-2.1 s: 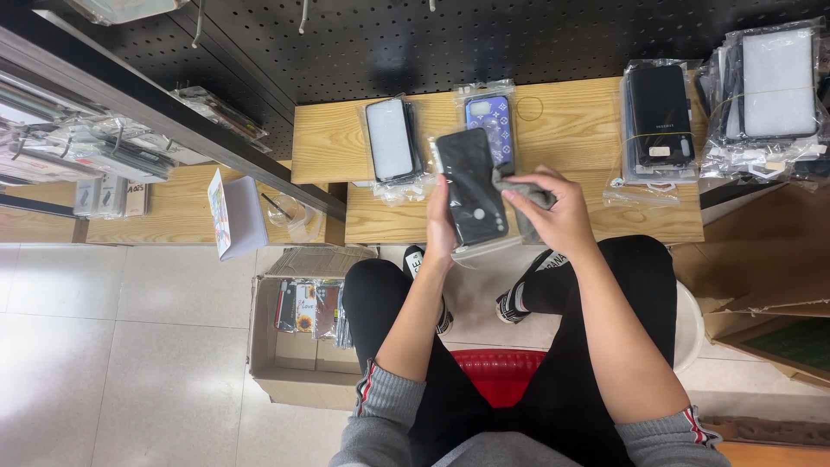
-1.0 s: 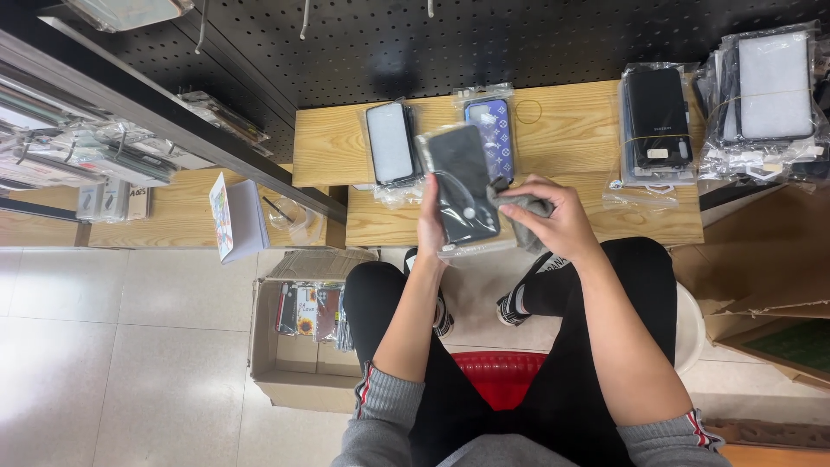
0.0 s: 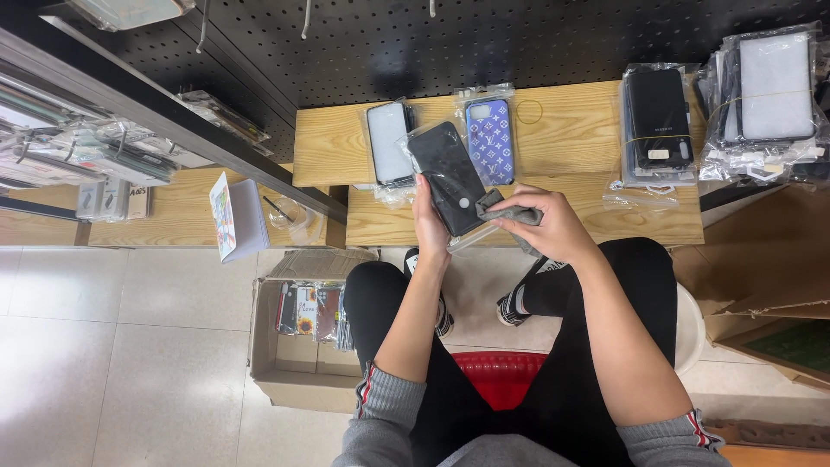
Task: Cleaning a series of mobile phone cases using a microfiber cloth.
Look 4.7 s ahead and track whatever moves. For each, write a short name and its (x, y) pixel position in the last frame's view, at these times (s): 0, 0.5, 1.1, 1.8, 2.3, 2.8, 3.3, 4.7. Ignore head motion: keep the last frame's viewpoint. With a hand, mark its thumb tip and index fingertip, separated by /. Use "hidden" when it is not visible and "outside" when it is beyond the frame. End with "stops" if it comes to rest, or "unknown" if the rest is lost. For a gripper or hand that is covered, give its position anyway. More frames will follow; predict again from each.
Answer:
black phone case in clear zip bag: (450, 179) (464, 183) (473, 185) (479, 205) (480, 208) (497, 222) (457, 192) (531, 184)
gray microfiber cloth: (512, 215) (496, 231) (517, 205) (504, 216) (511, 219) (543, 187) (513, 226) (574, 167)
left hand: (424, 174)/(434, 164) (437, 187)/(443, 178) (440, 176)/(460, 160) (478, 182)/(489, 157) (474, 178)/(479, 151) (508, 194)/(511, 166) (449, 172)/(436, 148) (525, 222)/(523, 190)
right hand: (493, 222)/(488, 211) (477, 244)/(471, 235) (493, 205)/(492, 192) (483, 214)/(481, 200) (487, 224)/(482, 211) (524, 176)/(526, 165) (489, 235)/(484, 224) (562, 159)/(566, 145)

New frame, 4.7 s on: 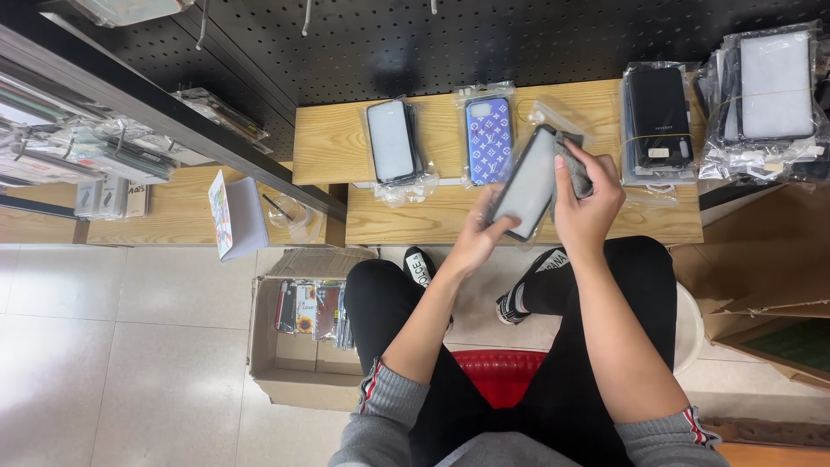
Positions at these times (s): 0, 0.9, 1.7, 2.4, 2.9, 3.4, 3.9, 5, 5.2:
black phone case in clear zip bag: (530, 183) (513, 171) (525, 193) (496, 166) (503, 169) (475, 160) (512, 179) (516, 180) (497, 165)
gray microfiber cloth: (573, 166) (523, 190) (555, 173) (536, 179) (550, 173) (492, 210) (553, 171) (540, 184) (491, 207)
left hand: (525, 221)/(522, 189) (502, 214)/(493, 158) (512, 245)/(524, 183) (492, 217)/(479, 151) (496, 224)/(489, 160) (444, 177)/(458, 156) (481, 183)/(502, 175) (480, 184)/(501, 179) (449, 170)/(485, 152)
right hand: (562, 158)/(566, 144) (507, 197)/(497, 179) (543, 165)/(543, 146) (520, 182)/(516, 164) (538, 172)/(536, 154) (483, 217)/(464, 204) (545, 169)/(542, 150) (522, 182)/(519, 162) (483, 212)/(467, 200)

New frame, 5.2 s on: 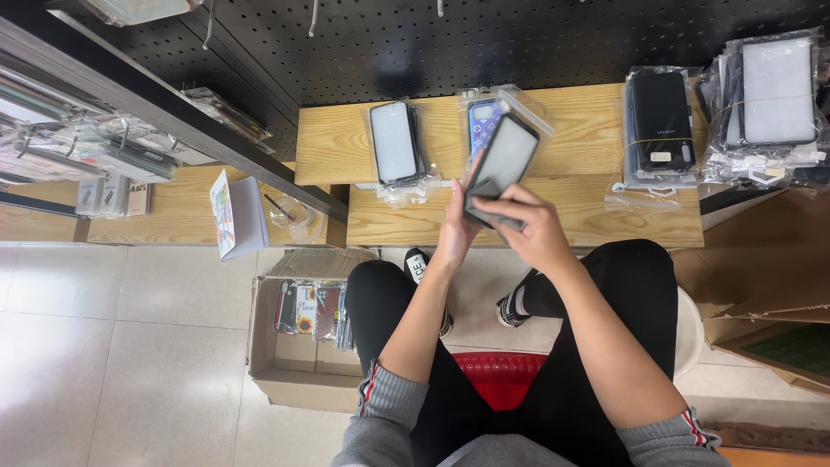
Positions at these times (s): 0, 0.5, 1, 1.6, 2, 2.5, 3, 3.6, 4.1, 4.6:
black phone case in clear zip bag: (501, 167) (482, 157) (520, 182) (532, 191) (498, 163) (479, 132) (496, 135) (489, 140) stops
gray microfiber cloth: (494, 209) (498, 207) (570, 172) (571, 172) (494, 211) (563, 175) (563, 176) (559, 177) (560, 179) (532, 191)
bagged green phone case with yellow swoosh: (394, 143) (394, 143) (394, 143) (394, 143) (394, 143) (394, 143) (394, 143) (393, 137) (382, 138) (457, 158)
left hand: (452, 172)/(488, 154) (433, 171)/(460, 156) (480, 186)/(506, 181) (507, 177)/(531, 175) (444, 167)/(483, 154) (487, 170)/(479, 133) (526, 187)/(497, 130) (431, 157)/(376, 138) (407, 161)/(373, 136) (431, 180)/(442, 142)
right hand: (485, 214)/(470, 202) (495, 212)/(479, 200) (566, 165)/(566, 146) (564, 163)/(568, 145) (483, 216)/(469, 203) (561, 159)/(567, 143) (558, 157)/(565, 141) (556, 158)/(562, 143) (557, 160)/(564, 144) (522, 180)/(523, 163)

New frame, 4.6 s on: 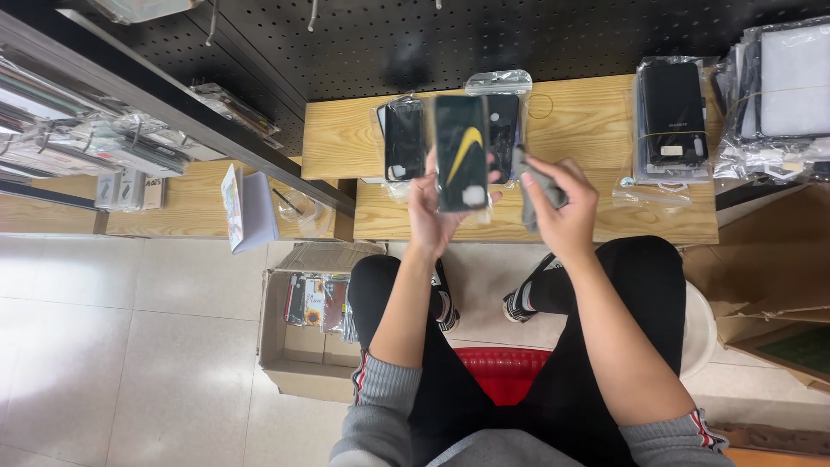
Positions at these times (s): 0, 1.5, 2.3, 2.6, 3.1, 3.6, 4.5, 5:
gray microfiber cloth: (537, 187) (557, 170) (540, 176) (503, 200) (516, 192) (545, 177) (549, 176) (566, 173)
bagged green phone case with yellow swoosh: (460, 153) (512, 192) (511, 189) (499, 180) (507, 191) (513, 203) (516, 202) (516, 197)
left hand: (434, 176)/(446, 137) (487, 188)/(500, 172) (480, 186)/(493, 173) (460, 173)/(493, 161) (474, 172)/(525, 175) (468, 179)/(536, 172) (499, 182)/(514, 184) (496, 185)/(520, 173)
right hand: (527, 176)/(527, 158) (546, 164)/(544, 152) (528, 177)/(525, 165) (495, 201)/(484, 191) (505, 197)/(495, 186) (534, 174)/(529, 160) (538, 168)/(537, 156) (561, 159)/(562, 149)

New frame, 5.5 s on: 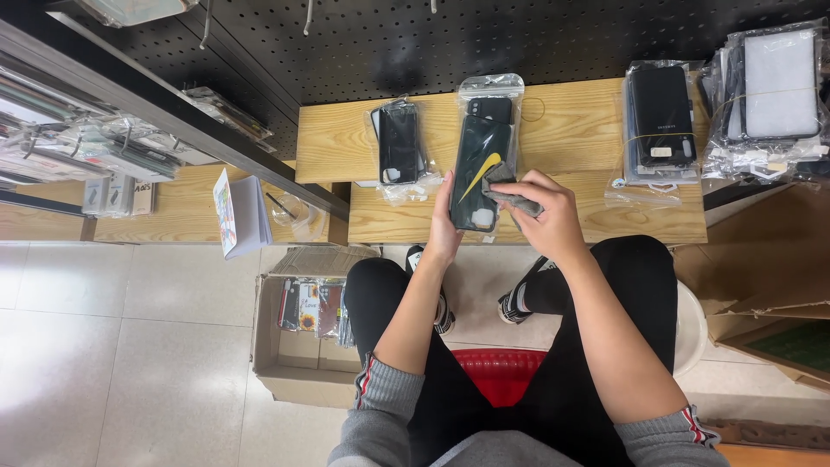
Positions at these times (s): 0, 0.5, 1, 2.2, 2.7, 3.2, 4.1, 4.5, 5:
gray microfiber cloth: (510, 193) (529, 185) (541, 176) (494, 210) (568, 172) (565, 171) (556, 173) (518, 198) (542, 186)
bagged green phone case with yellow swoosh: (479, 174) (497, 182) (508, 194) (494, 181) (522, 197) (517, 197) (505, 187) (475, 173) (503, 187)
left hand: (450, 171)/(471, 157) (463, 171)/(488, 160) (475, 173)/(514, 169) (457, 165)/(502, 161) (505, 227)/(526, 181) (499, 229)/(520, 186) (494, 205)/(497, 166) (459, 186)/(456, 152) (486, 225)/(505, 163)
right hand: (500, 197)/(491, 188) (517, 185)/(511, 174) (531, 173)/(524, 159) (480, 211)/(470, 204) (565, 155)/(566, 143) (560, 155)/(560, 145) (551, 161)/(551, 151) (497, 194)/(497, 183) (535, 169)/(532, 161)

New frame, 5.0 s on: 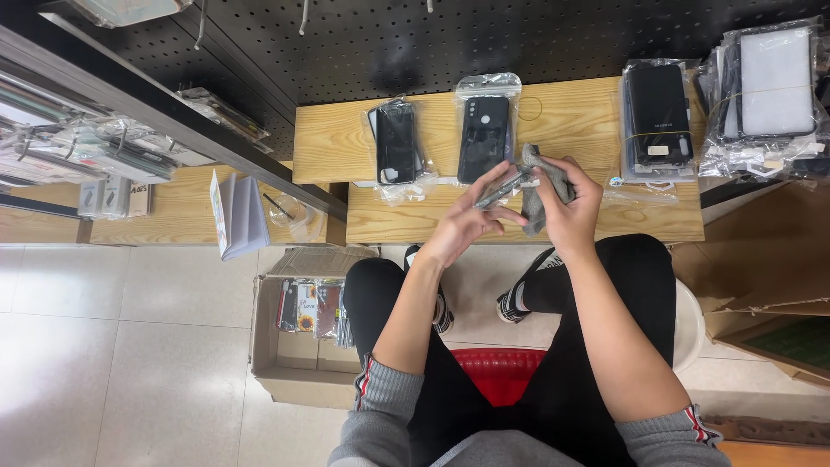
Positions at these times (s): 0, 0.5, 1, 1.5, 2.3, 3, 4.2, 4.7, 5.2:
gray microfiber cloth: (542, 185) (537, 188) (533, 186) (518, 193) (526, 185) (510, 199) (528, 184) (499, 214) (520, 194)
bagged green phone case with yellow swoosh: (503, 187) (486, 176) (488, 188) (480, 203) (501, 217) (492, 212) (498, 217) (454, 193) (480, 202)
left hand: (486, 225)/(505, 162) (481, 185)/(469, 220) (476, 175)/(485, 169) (475, 161)/(483, 168) (491, 182)/(494, 186) (481, 174)/(494, 171) (497, 171)/(508, 182) (426, 156)/(441, 158) (472, 158)/(487, 162)
right hand: (535, 169)/(531, 161) (527, 172)/(528, 161) (518, 174)/(517, 164) (503, 193)/(497, 181) (510, 183)/(505, 172) (497, 197)/(486, 190) (513, 183)/(510, 169) (485, 218)/(475, 210) (503, 196)/(499, 186)

